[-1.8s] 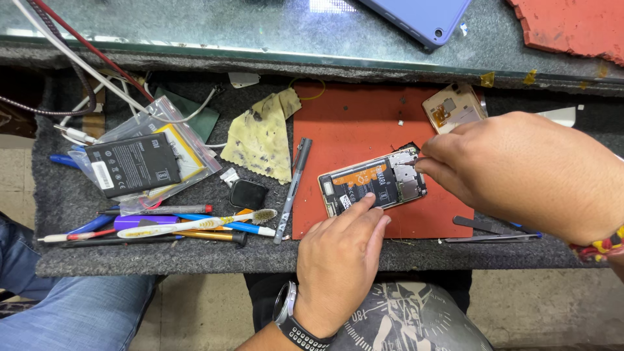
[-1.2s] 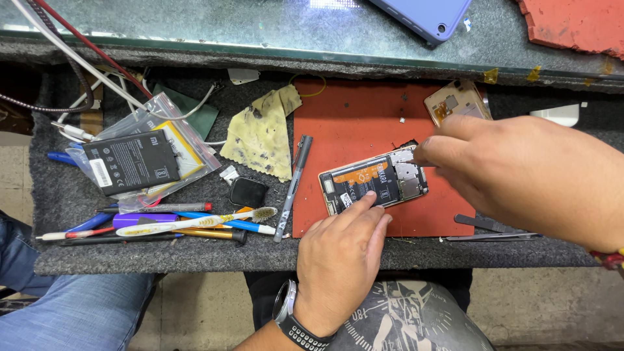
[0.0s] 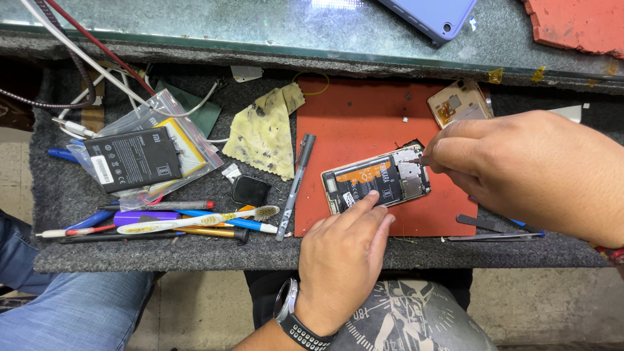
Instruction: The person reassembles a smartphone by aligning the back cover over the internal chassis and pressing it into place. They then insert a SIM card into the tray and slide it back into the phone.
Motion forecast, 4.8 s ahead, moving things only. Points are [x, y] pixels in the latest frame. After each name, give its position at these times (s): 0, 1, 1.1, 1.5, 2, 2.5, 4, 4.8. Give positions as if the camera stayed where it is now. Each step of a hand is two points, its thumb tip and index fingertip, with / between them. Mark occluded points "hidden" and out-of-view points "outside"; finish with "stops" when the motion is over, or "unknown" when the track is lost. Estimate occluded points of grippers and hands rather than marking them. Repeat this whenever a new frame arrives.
right hand: [447, 174]/[437, 161] [433, 169]/[435, 154] [434, 170]/[436, 155] [435, 170]/[437, 156] [432, 171]/[436, 156] stops

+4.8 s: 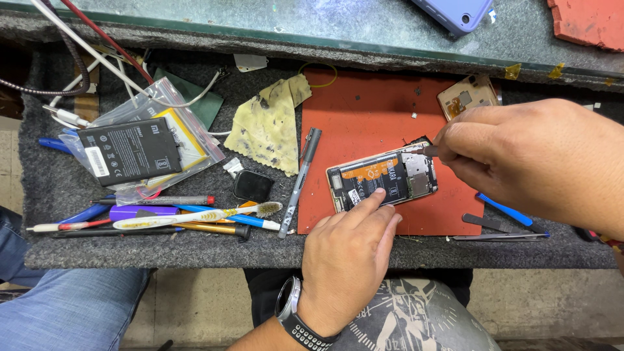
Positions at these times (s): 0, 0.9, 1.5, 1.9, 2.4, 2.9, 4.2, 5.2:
gray precision screwdriver: [431, 150] [432, 149] [449, 174] [445, 195] [442, 196] [441, 197] [438, 205] [438, 206]
right hand: [442, 168]/[448, 154] [445, 167]/[446, 153] [448, 191]/[461, 171] [451, 214]/[461, 190] [457, 217]/[464, 199] [456, 219]/[459, 199] [453, 228]/[463, 210] [453, 228]/[463, 212]

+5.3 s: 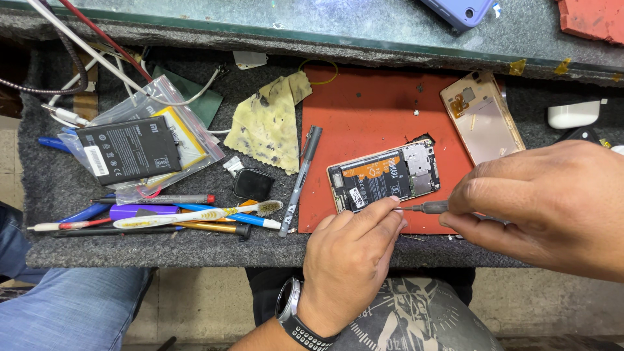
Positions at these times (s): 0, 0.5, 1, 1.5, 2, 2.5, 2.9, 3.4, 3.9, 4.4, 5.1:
gray precision screwdriver: [440, 207] [439, 208] [439, 206] [441, 155] [437, 149] [437, 147] [436, 147] [430, 149] [420, 143] [418, 144] [425, 141]
right hand: [458, 229]/[466, 213] [458, 232]/[456, 215] [462, 231]/[458, 216] [452, 174]/[460, 160] [445, 170]/[452, 154] [445, 168]/[453, 153] [445, 167]/[454, 154] [446, 164]/[452, 150] [433, 164]/[432, 139] [431, 165]/[438, 137] [425, 161]/[456, 137]

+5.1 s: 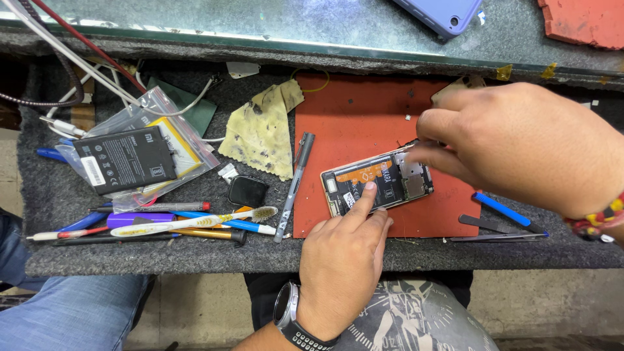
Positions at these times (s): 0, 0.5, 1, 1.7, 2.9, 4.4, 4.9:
gray precision screwdriver: [411, 143] [411, 146] [407, 148] [413, 147] [434, 227] [428, 172] [423, 154]
left hand: [388, 229]/[381, 220] [388, 229]/[380, 220] [389, 229]/[381, 219] [390, 228]/[382, 216] [392, 225]/[381, 215] [393, 229]/[372, 195] [392, 227]/[376, 202]
right hand: [412, 163]/[441, 139] [431, 170]/[433, 161] [432, 169]/[435, 150] [437, 166]/[430, 139] [453, 246]/[451, 227] [439, 194]/[443, 179] [429, 169]/[433, 154]

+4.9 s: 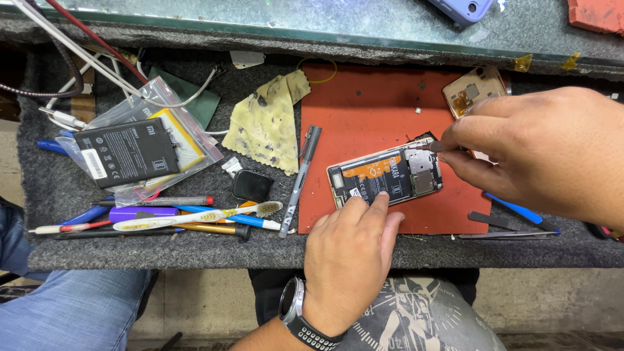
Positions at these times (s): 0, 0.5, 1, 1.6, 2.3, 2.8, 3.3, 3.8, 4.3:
gray precision screwdriver: [437, 146] [437, 146] [418, 143] [420, 143] [411, 144] [414, 141] stops
right hand: [443, 163]/[447, 146] [443, 163]/[448, 146] [441, 163]/[461, 148] [428, 163]/[439, 134] [424, 162]/[432, 140] [428, 159]/[457, 141] [423, 165]/[433, 137] [428, 159]/[454, 139] [423, 161]/[449, 137]

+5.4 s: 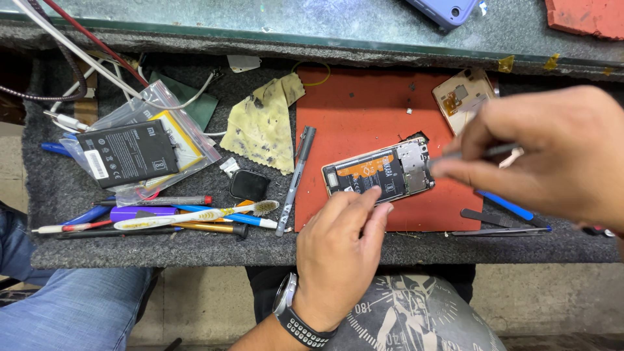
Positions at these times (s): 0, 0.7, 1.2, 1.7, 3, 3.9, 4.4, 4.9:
gray precision screwdriver: [453, 158] [445, 196] [446, 203] [445, 203] [446, 203] [438, 151] [423, 153] [418, 155]
left hand: [389, 210]/[378, 192] [388, 217]/[387, 201] [394, 218]/[390, 204] [395, 220]/[390, 205] [398, 221]/[385, 193] stops
right hand: [444, 171]/[476, 158] [444, 215]/[472, 198] [455, 223]/[479, 207] [456, 223]/[481, 209] [458, 224]/[483, 208] [430, 167]/[471, 159] [448, 170]/[441, 156] [435, 170]/[439, 141]

